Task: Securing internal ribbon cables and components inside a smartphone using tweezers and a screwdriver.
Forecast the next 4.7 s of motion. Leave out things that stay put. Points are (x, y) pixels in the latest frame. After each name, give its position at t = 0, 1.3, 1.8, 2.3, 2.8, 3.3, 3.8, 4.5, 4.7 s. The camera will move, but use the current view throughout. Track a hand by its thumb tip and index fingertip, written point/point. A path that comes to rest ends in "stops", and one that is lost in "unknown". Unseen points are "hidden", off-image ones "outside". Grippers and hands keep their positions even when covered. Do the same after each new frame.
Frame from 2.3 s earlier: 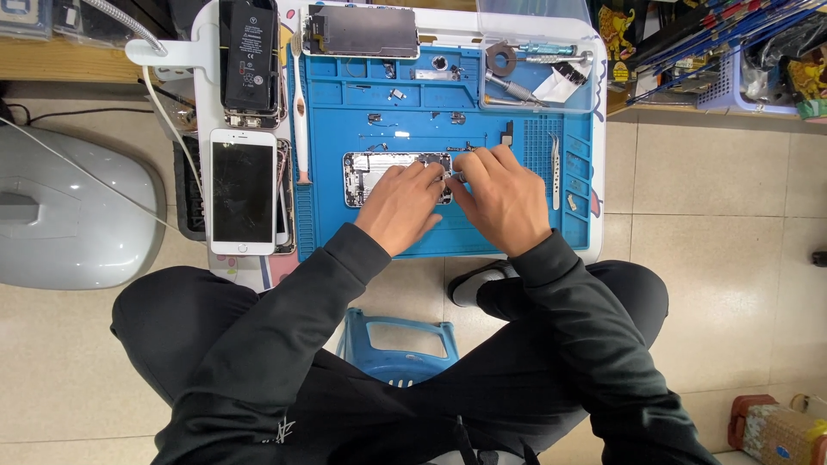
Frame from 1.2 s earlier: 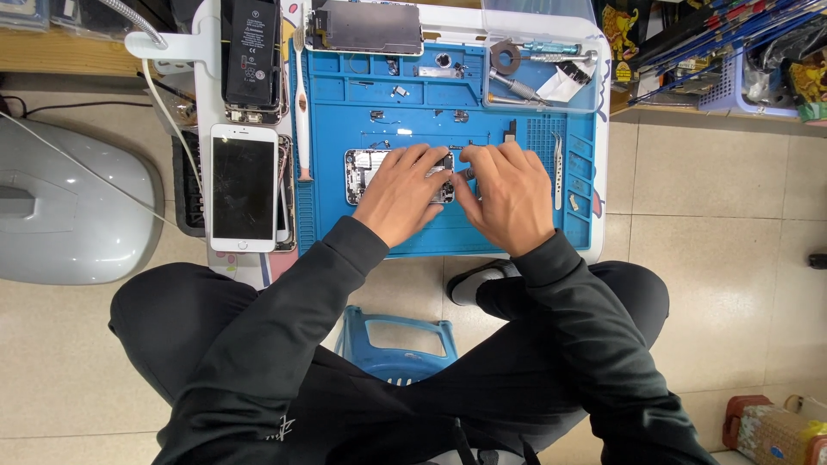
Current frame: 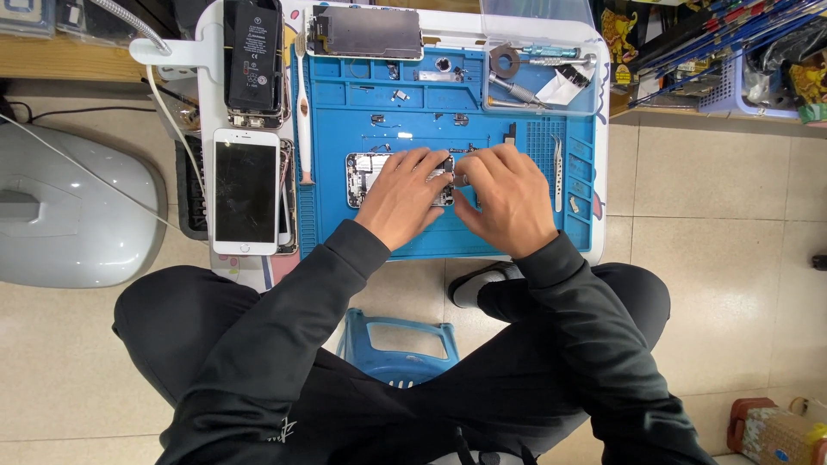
silver precision screwdriver: (461, 181) (485, 173) (578, 81) (558, 85) (552, 87) stops
metal tweezers: (558, 176) (558, 176) (558, 176) (558, 176) (558, 176) (568, 184) (525, 209) (498, 179) (502, 185)
left hand: (439, 207)/(445, 177) (440, 207)/(447, 179) (436, 208)/(447, 178) (438, 205)/(455, 163) (437, 206)/(442, 177) stops
right hand: (459, 186)/(458, 179) (475, 178)/(484, 167) (563, 82)/(567, 67) (543, 86)/(544, 75) (560, 87)/(564, 74) (556, 160)/(563, 160) (502, 176)/(510, 171) (471, 185)/(469, 177) (474, 186)/(467, 177)

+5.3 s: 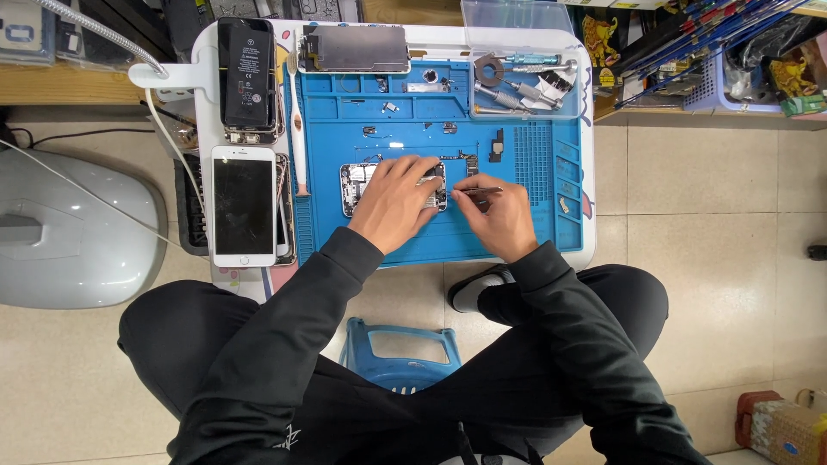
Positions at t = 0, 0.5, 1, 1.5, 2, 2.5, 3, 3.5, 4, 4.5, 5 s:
metal tweezers: (477, 191) (474, 193) (473, 192) (474, 192) (474, 193) (481, 190) (490, 184) (499, 180) (500, 195) stops
left hand: (433, 208)/(436, 184) (433, 207)/(437, 185) (433, 207)/(437, 184) (434, 207)/(438, 184) (434, 207)/(437, 185) (433, 208)/(438, 184) (434, 185)/(438, 183) (436, 184)/(440, 184) stops

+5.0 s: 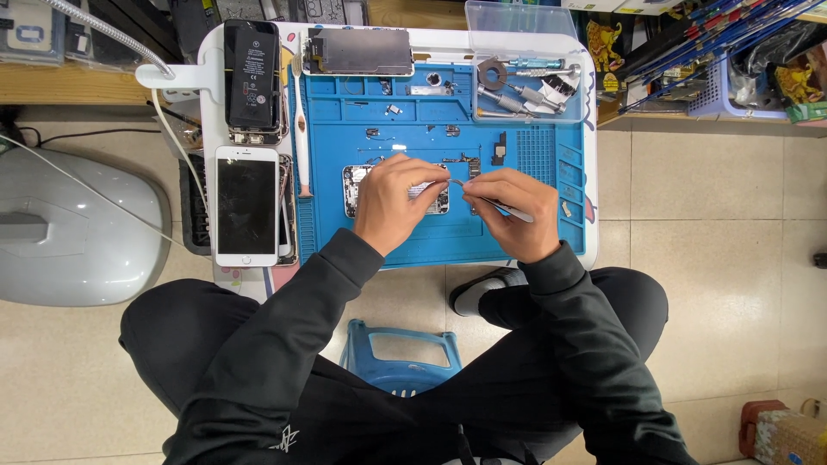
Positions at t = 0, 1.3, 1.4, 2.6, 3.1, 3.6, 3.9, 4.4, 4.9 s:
metal tweezers: (496, 203) (493, 205) (493, 206) (454, 235) (445, 239) (443, 241) (442, 241) (441, 241) (478, 198)
left hand: (439, 180)/(448, 178) (441, 180)/(447, 175) (440, 180)/(449, 177) (427, 174)/(429, 171) (414, 206)/(418, 186) stops
right hand: (467, 192)/(459, 190) (467, 192)/(459, 193) (465, 193)/(457, 194) (437, 234)/(429, 233) (428, 243)/(418, 240) (426, 243)/(417, 243) (427, 244)/(418, 242) (426, 244)/(417, 242) (460, 198)/(456, 192)

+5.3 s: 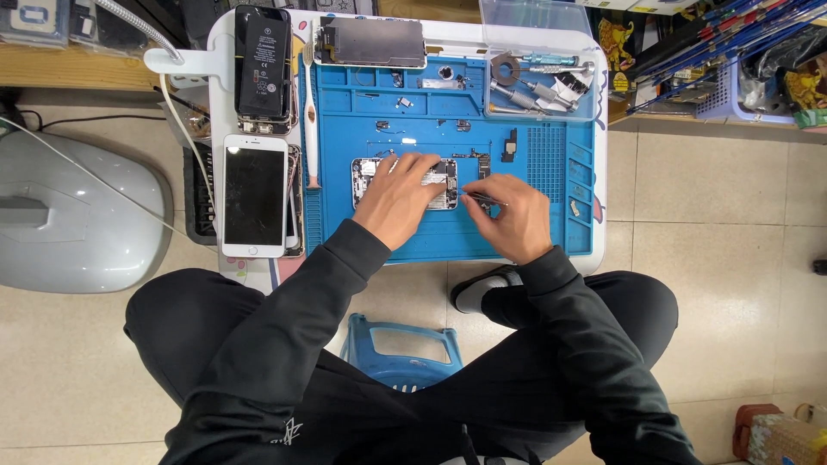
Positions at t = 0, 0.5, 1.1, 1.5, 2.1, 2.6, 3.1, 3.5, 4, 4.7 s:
metal tweezers: (481, 196) (478, 197) (480, 196) (488, 196) (504, 188) (508, 184) (478, 209) (471, 213) (469, 212) (460, 216)
left hand: (423, 198)/(439, 190) (421, 197)/(438, 193) (421, 200)/(437, 192) (439, 193)/(440, 183) (440, 184)/(440, 187) (436, 182)/(442, 181) (428, 201)/(434, 181) stops
right hand: (467, 194)/(464, 191) (467, 195)/(463, 193) (469, 193)/(464, 193) (467, 192)/(460, 190) (476, 183)/(473, 182) (479, 183)/(474, 180) (449, 218)/(447, 216) (444, 223)/(441, 221) (445, 225)/(441, 222) (438, 225)/(434, 222)

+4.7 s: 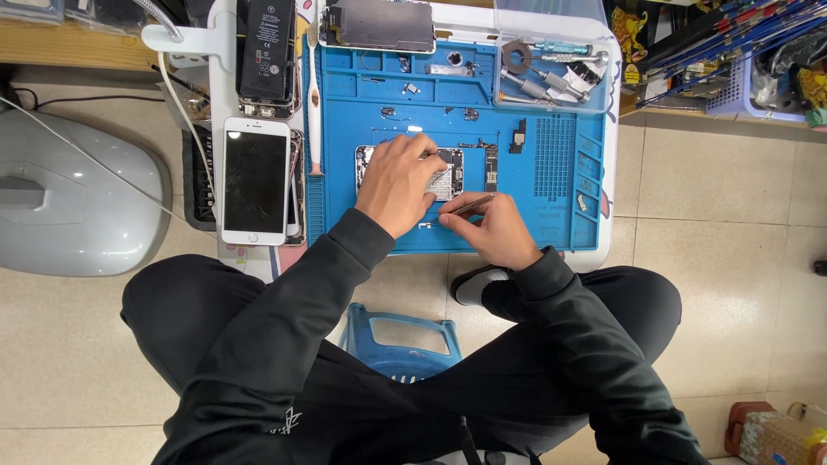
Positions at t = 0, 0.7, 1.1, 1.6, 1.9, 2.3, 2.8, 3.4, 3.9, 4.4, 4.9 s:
metal tweezers: (467, 207) (468, 206) (467, 206) (456, 214) (457, 213) (463, 211) (464, 210) (465, 210) (512, 179) (550, 145) (577, 157)
right hand: (443, 216)/(440, 212) (446, 216)/(442, 213) (445, 216)/(439, 212) (435, 220)/(427, 217) (437, 221)/(428, 219) (446, 217)/(438, 217) (447, 217)/(438, 216) (448, 218)/(441, 216) (478, 181)/(476, 178) (579, 151)/(549, 116) (579, 164)/(584, 150)

